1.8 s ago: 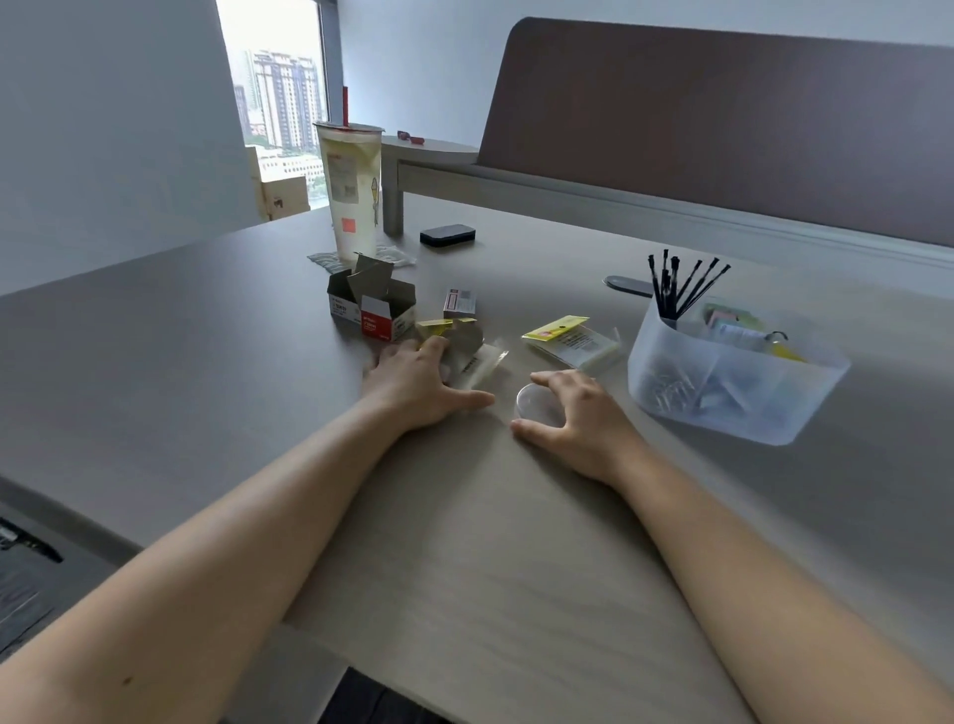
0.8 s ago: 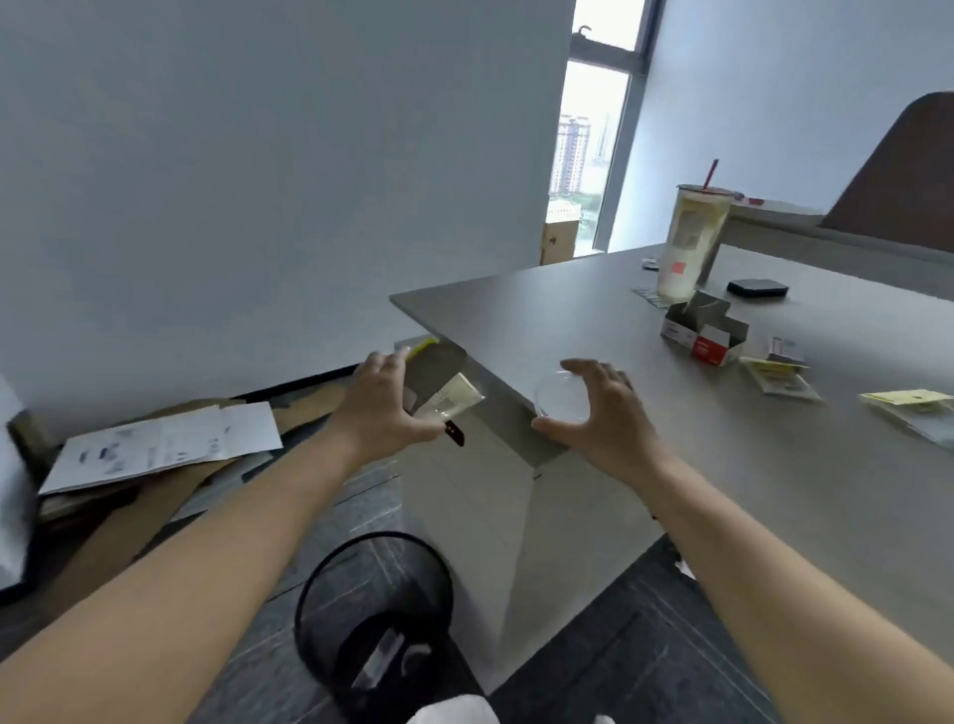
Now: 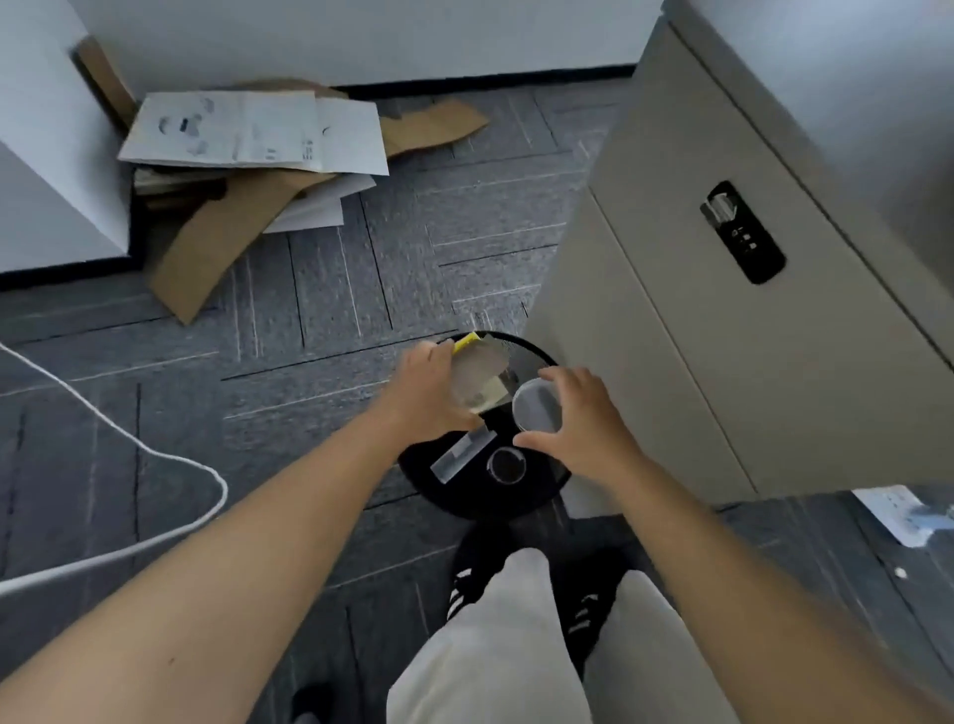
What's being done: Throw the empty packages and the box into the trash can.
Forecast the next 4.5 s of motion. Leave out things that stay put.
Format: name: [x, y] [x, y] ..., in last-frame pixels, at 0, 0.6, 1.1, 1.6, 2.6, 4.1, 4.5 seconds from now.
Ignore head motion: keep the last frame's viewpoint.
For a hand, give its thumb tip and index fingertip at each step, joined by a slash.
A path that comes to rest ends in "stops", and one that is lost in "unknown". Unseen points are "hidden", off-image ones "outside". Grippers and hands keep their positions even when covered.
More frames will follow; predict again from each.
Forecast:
clear plastic package with yellow header and label: [481, 375] [439, 458] stops
round clear plastic container: [537, 406] [488, 412] stops
small yellow-topped plastic packet: outside outside outside outside outside outside [577, 225]
yellow-topped clear plastic packet: outside outside outside outside outside outside [894, 213]
left hand: [486, 422]/[454, 345] [457, 394]/[445, 360] [596, 242]/[595, 108] unknown
right hand: [511, 432]/[536, 366] [529, 399]/[539, 360] [828, 326]/[829, 219] unknown

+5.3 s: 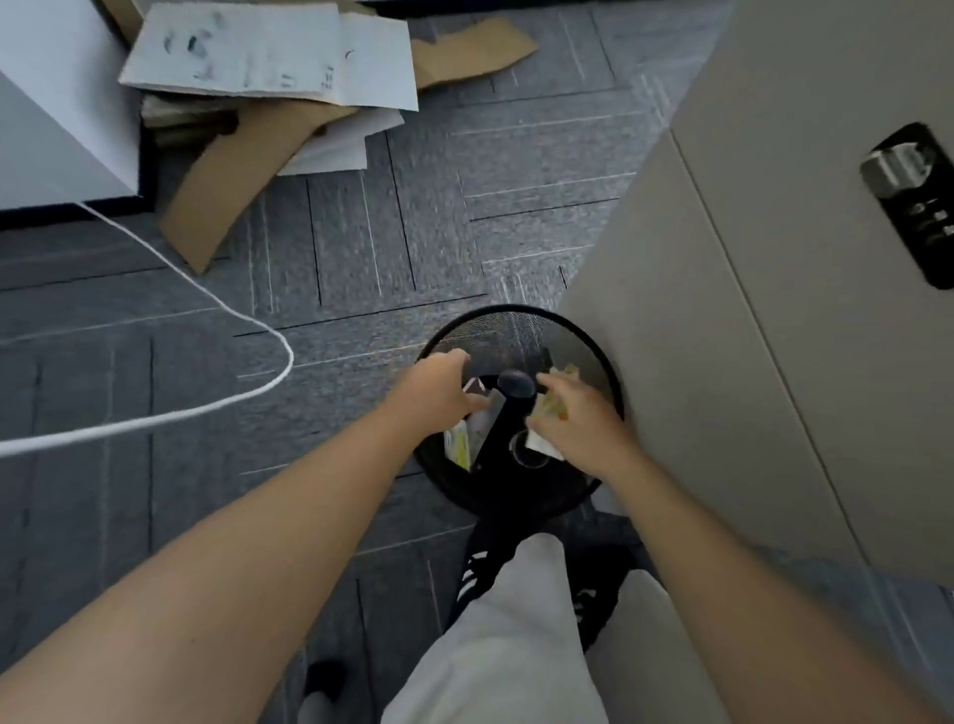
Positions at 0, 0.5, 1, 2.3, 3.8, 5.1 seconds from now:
small yellow-topped plastic packet: [530, 419] [514, 440] stops
yellow-topped clear plastic packet: [552, 412] [535, 445] stops
left hand: [489, 396]/[463, 358] [470, 353]/[460, 302] unknown
right hand: [526, 415]/[533, 368] [605, 374]/[609, 323] unknown

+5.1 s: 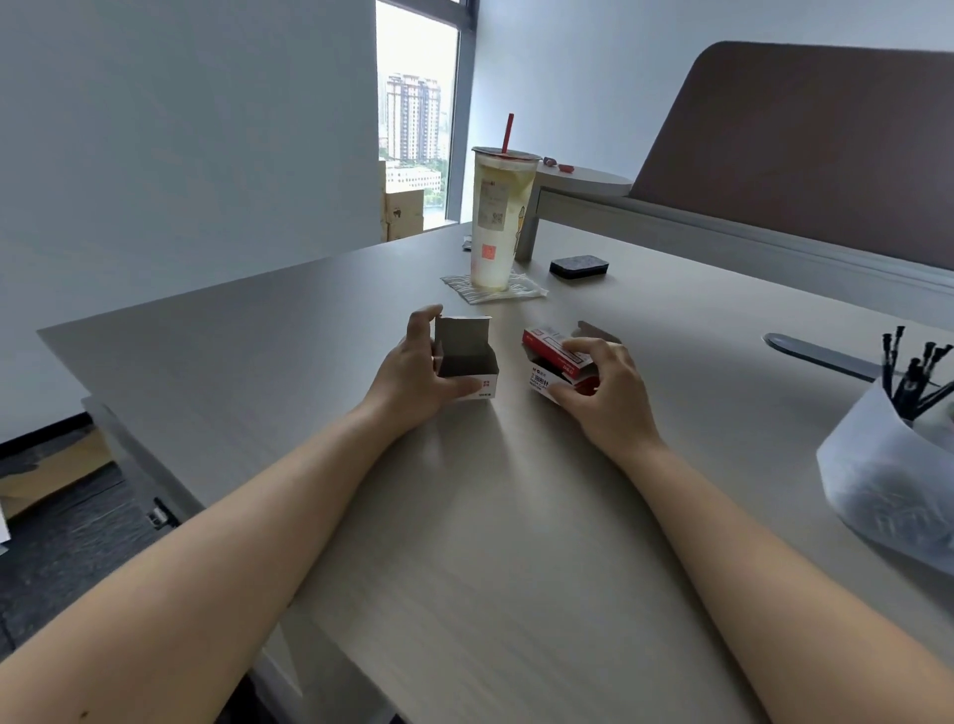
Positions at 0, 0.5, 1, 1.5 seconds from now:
open white cardboard box: [467, 360] [74, 483] outside outside
open red and white cardboard box: [559, 381] [310, 434] outside outside
small flat red and white staple box: [558, 351] [305, 387] outside outside
left hand: [481, 379]/[446, 301] [109, 521]/[19, 420] outside outside
right hand: [550, 380]/[562, 338] [304, 443]/[316, 371] outside outside/[93, 715]

